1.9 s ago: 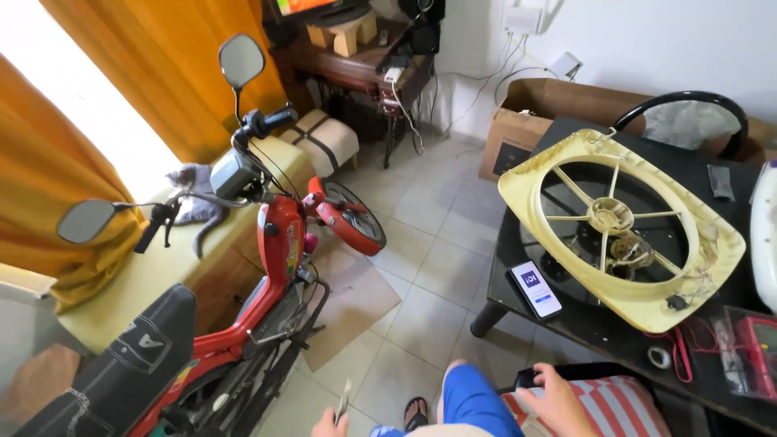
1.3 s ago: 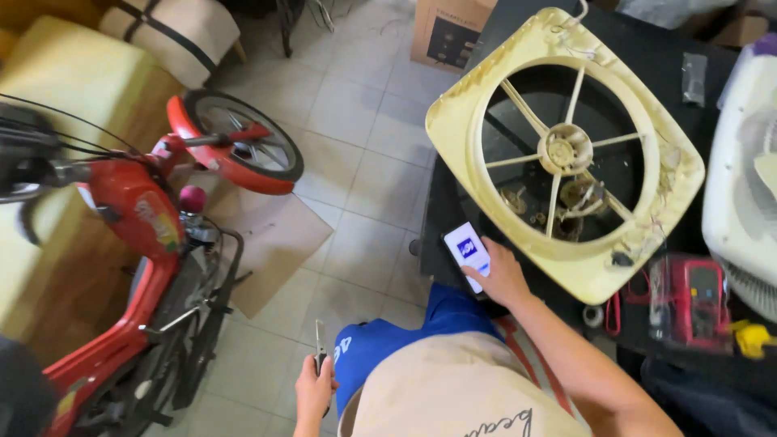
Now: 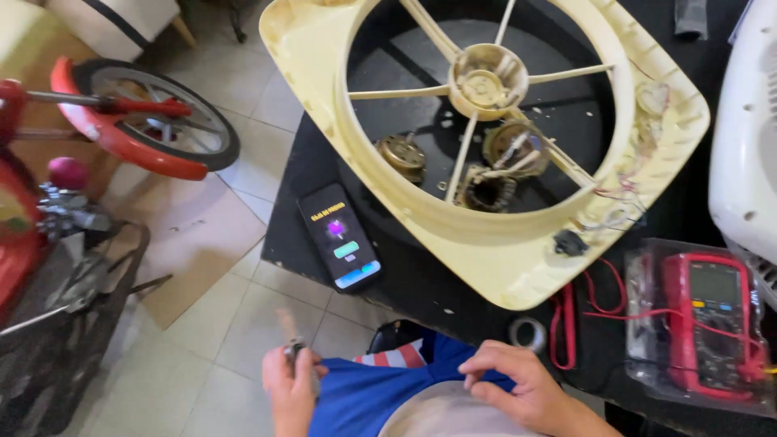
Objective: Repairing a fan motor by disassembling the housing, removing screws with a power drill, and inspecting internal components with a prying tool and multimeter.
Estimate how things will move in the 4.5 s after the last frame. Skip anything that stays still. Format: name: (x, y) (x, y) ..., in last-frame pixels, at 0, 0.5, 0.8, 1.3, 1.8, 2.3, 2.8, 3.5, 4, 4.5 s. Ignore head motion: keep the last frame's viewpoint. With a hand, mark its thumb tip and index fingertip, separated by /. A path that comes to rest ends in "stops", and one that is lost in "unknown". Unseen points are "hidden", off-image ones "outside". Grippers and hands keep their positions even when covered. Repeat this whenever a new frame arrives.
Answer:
snap-off utility knife: (295, 348) (447, 353) (520, 304) (448, 307) (304, 298) (307, 268) (314, 262) (394, 329) (538, 374) (585, 356)
black smartphone: (340, 237) (340, 237) (340, 237) (340, 237) (340, 237) (342, 231) (338, 236) (447, 297) (640, 361) (664, 344)
left hand: (306, 350)/(306, 353) (460, 366)/(452, 353) (534, 327)/(520, 308) (472, 319)/(446, 304) (329, 293)/(318, 290) (331, 274)/(324, 263) (336, 277)/(327, 259) (423, 345)/(418, 318) (575, 411)/(573, 377) (588, 373)/(609, 330)
right hand: (471, 383)/(460, 369) (629, 414)/(611, 394) (668, 407)/(627, 376) outside outside (370, 269)/(383, 241) (377, 248)/(380, 245) (450, 348)/(476, 284) (562, 389)/(645, 332) (586, 355)/(698, 332)

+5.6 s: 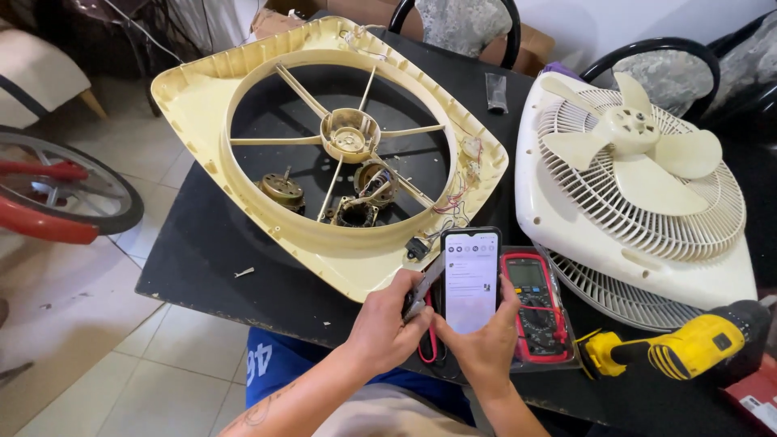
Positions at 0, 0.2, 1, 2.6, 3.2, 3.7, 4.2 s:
snap-off utility knife: (420, 291) (420, 293) (421, 296) (367, 275) (307, 236) (229, 281) (249, 276)
left hand: (426, 310)/(423, 292) (428, 312)/(424, 294) (427, 318)/(425, 299) (379, 294)/(374, 272) (319, 250)/(305, 232) (247, 294)/(235, 278) (257, 286)/(257, 266)

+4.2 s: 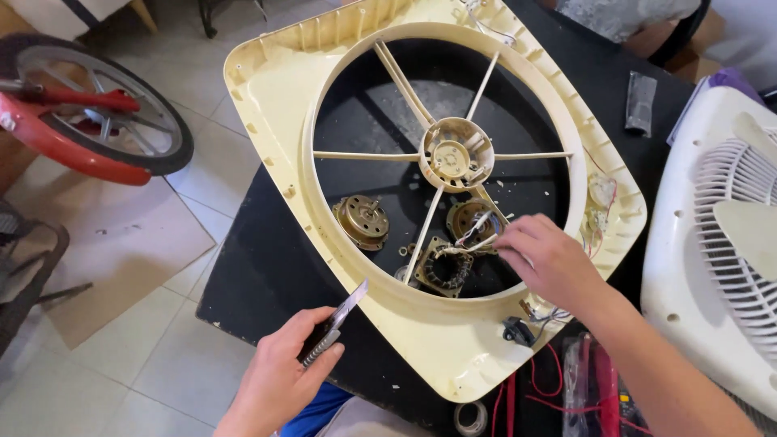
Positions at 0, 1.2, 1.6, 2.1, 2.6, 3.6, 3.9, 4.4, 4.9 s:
snap-off utility knife: (330, 330) (425, 253) (432, 250) (432, 252) (436, 249) (432, 250) (432, 251) (437, 248) (441, 246)
left hand: (340, 348)/(339, 314) (386, 272)/(407, 258) (397, 270)/(419, 244) (398, 272)/(420, 245) (402, 270)/(424, 244) (401, 272)/(420, 245) (401, 274)/(418, 253) (405, 270)/(425, 242) (410, 274)/(429, 242)
right hand: (502, 250)/(499, 248) (474, 238)/(472, 235) stops

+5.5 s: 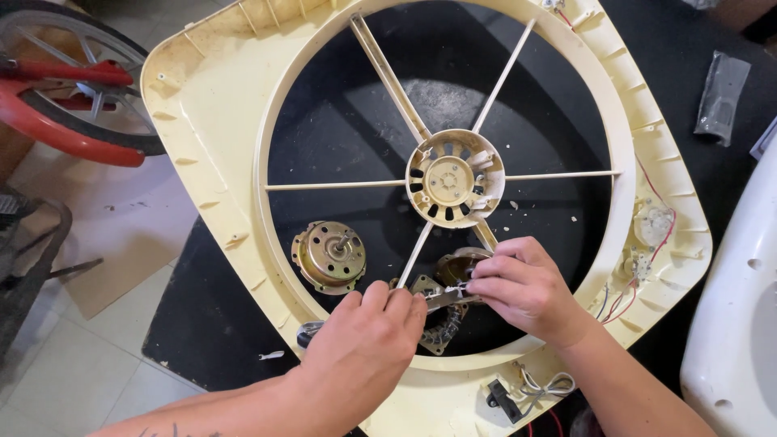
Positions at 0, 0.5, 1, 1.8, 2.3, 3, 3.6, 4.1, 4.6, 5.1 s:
snap-off utility knife: (431, 301) (403, 309) (405, 312) (410, 310) (410, 308) (430, 304) (432, 296) stops
left hand: (402, 324)/(412, 298) (372, 336)/(391, 296) (390, 337)/(392, 300) (397, 334)/(399, 301) (395, 335)/(399, 296) (395, 339)/(421, 299) (394, 332)/(407, 305) (399, 321)/(407, 309) (381, 323)/(407, 293) (393, 326)/(414, 288)
right hand: (469, 287)/(471, 287) (464, 280)/(468, 279) (464, 271)/(470, 278) (464, 275)/(466, 282) (462, 277)/(469, 287) (460, 286)/(467, 288) (460, 287)/(470, 287) (460, 293)/(471, 288) (463, 285)/(472, 286) (465, 288)/(472, 288)

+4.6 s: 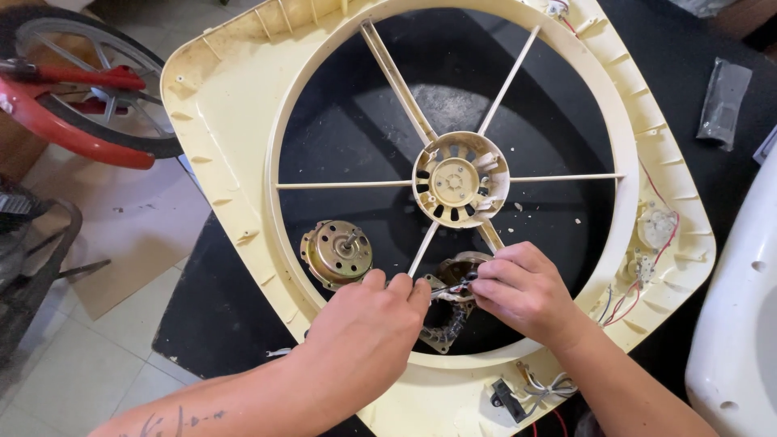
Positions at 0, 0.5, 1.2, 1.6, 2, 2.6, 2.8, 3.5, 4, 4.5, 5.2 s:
snap-off utility knife: (436, 291) (437, 294) (330, 338) (328, 336) (416, 301) (426, 299) (426, 297) (434, 296) (441, 292) (433, 289) (420, 284)
left hand: (387, 321)/(413, 292) (399, 324)/(420, 287) (407, 324)/(415, 313) (401, 328)/(414, 311) (375, 330)/(401, 293) (380, 327)/(412, 293) (379, 326)/(413, 291) (391, 328)/(419, 290) (406, 328)/(412, 313) (429, 310)/(424, 309) (411, 313)/(400, 308)

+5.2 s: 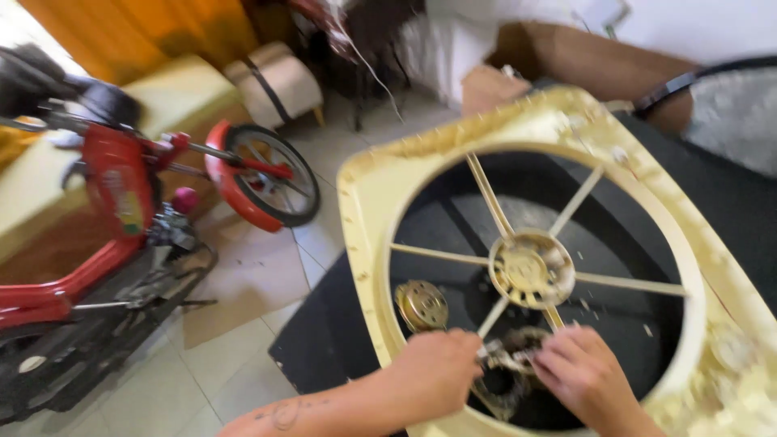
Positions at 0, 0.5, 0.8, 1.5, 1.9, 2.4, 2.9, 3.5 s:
snap-off utility knife: (488, 350) (456, 374) (459, 376) (494, 337) (529, 332) stops
left hand: (478, 373)/(468, 368) (464, 387)/(466, 370) (466, 389)/(466, 372) (494, 369)/(486, 348) (521, 361)/(518, 336) (524, 354)/(520, 335) stops

